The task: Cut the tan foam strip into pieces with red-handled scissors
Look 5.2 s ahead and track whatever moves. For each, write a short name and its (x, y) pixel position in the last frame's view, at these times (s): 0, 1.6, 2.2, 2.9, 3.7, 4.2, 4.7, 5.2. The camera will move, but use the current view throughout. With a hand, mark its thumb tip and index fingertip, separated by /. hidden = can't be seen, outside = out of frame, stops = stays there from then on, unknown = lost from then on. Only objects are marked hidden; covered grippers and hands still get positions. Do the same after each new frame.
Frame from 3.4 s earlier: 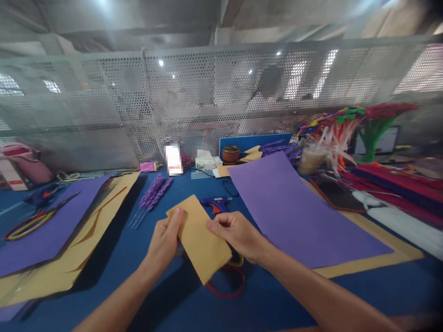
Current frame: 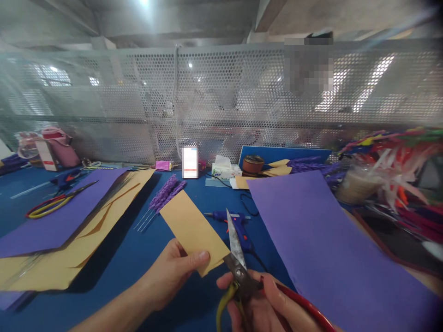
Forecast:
tan foam strip: (194, 231) (198, 236) (198, 240) (198, 245) (208, 258) (210, 256) (210, 264) (209, 260)
left hand: (210, 253)/(219, 240) (215, 262)/(224, 250) (202, 243)/(210, 234) (208, 248)/(216, 239) (216, 258)/(229, 253) (217, 262)/(226, 253) (209, 248)/(219, 237) (208, 245)/(214, 238)
right hand: (265, 269)/(234, 281) (264, 279)/(237, 264) (259, 282)/(231, 275) (269, 270)/(229, 274) (271, 264)/(229, 267) (243, 281)/(232, 283) (247, 292)/(240, 298) (262, 265)/(227, 270)

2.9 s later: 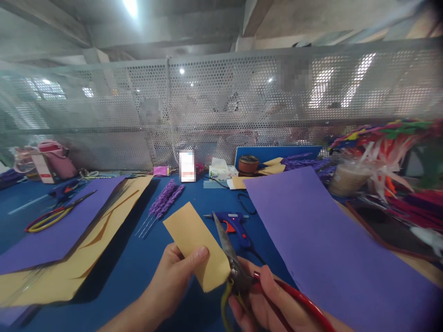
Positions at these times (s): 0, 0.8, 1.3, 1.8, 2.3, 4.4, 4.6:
red-handled scissors: (246, 280) (252, 277) (251, 272) (252, 277) (252, 280) hidden (254, 279)
tan foam strip: (197, 245) (207, 256) (209, 255) (209, 262) (208, 258) (214, 276) (215, 278)
left hand: (207, 247)/(213, 238) (215, 256)/(227, 250) (216, 259)/(224, 250) (207, 246)/(217, 236) (206, 244)/(212, 238) (211, 256)/(219, 245) (213, 258)/(222, 246)
right hand: (262, 262)/(227, 270) (265, 256)/(227, 263) (240, 275)/(231, 277) (244, 284)/(238, 291) (256, 258)/(225, 266) unknown

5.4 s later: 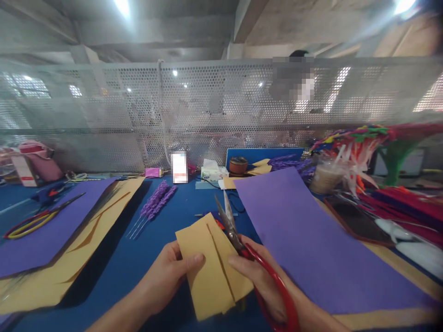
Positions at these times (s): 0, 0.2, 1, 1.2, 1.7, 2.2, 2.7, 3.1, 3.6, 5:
red-handled scissors: (249, 256) (256, 253) (266, 254) (266, 251) (251, 282) outside stops
tan foam strip: (228, 256) (227, 250) (208, 240) (222, 270) (168, 240) (199, 262) (215, 278) (219, 281) (221, 283) (217, 293)
tan foam piece: (204, 270) (184, 258) (180, 259) stops
left hand: (205, 256)/(214, 240) (191, 243)/(196, 232) (201, 249)/(206, 242) (218, 270)/(221, 263) (165, 221)/(168, 216) (190, 241)/(194, 236) (197, 249)/(195, 257) (193, 242)/(195, 258) (202, 249)/(194, 262) (191, 240)/(187, 263)
right hand: (230, 255)/(216, 236) (238, 246)/(228, 231) (244, 240)/(236, 230) (242, 243)/(232, 231) (226, 272)/(221, 250) (218, 270)/(211, 259) (219, 261)/(235, 278) (220, 261)/(232, 277) (222, 254)/(229, 268) (217, 263)/(218, 275)

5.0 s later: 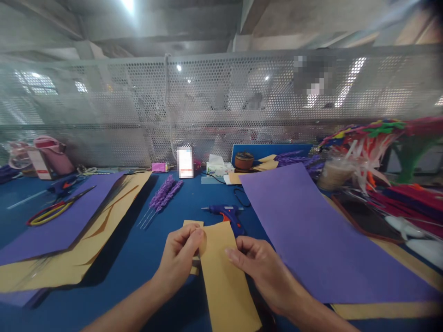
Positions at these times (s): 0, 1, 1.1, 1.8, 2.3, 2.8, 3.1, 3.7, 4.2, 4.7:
tan foam strip: (227, 277) (234, 258) (236, 253) (237, 250) (242, 243) (240, 246) (231, 258) (223, 276) (225, 268) (223, 291)
left hand: (202, 229)/(198, 249) (215, 237)/(210, 263) (217, 240)/(212, 267) (224, 253)/(212, 278) (228, 259)/(217, 280) (222, 251)/(214, 280) (220, 247)/(210, 271) (205, 230)/(201, 253) (216, 247)/(221, 261) (208, 251)/(202, 274)
right hand: (227, 249)/(228, 261) (239, 233)/(237, 243) (241, 230)/(239, 241) (245, 227)/(242, 236) (249, 223)/(246, 231) (247, 227)/(246, 236) (240, 235)/(239, 243) (229, 255)/(230, 265) (233, 247)/(228, 252) (243, 240)/(244, 247)

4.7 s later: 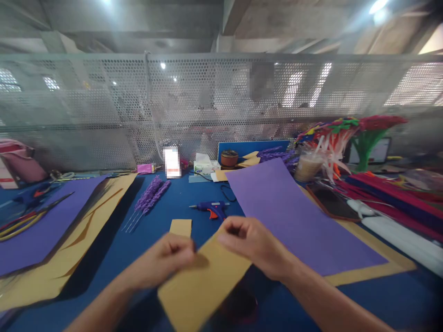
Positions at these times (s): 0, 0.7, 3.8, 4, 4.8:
red-handled scissors: (241, 302) (207, 272) hidden (217, 250) (222, 252)
tan foam strip: (204, 279) (150, 207) (154, 206) (163, 210) (168, 218)
left hand: (190, 244)/(185, 266) (163, 212)/(160, 207) (162, 209)/(165, 206) (173, 217)/(176, 211) (186, 226)/(188, 218)
right hand: (222, 230)/(224, 237) (228, 293)/(207, 263) unknown

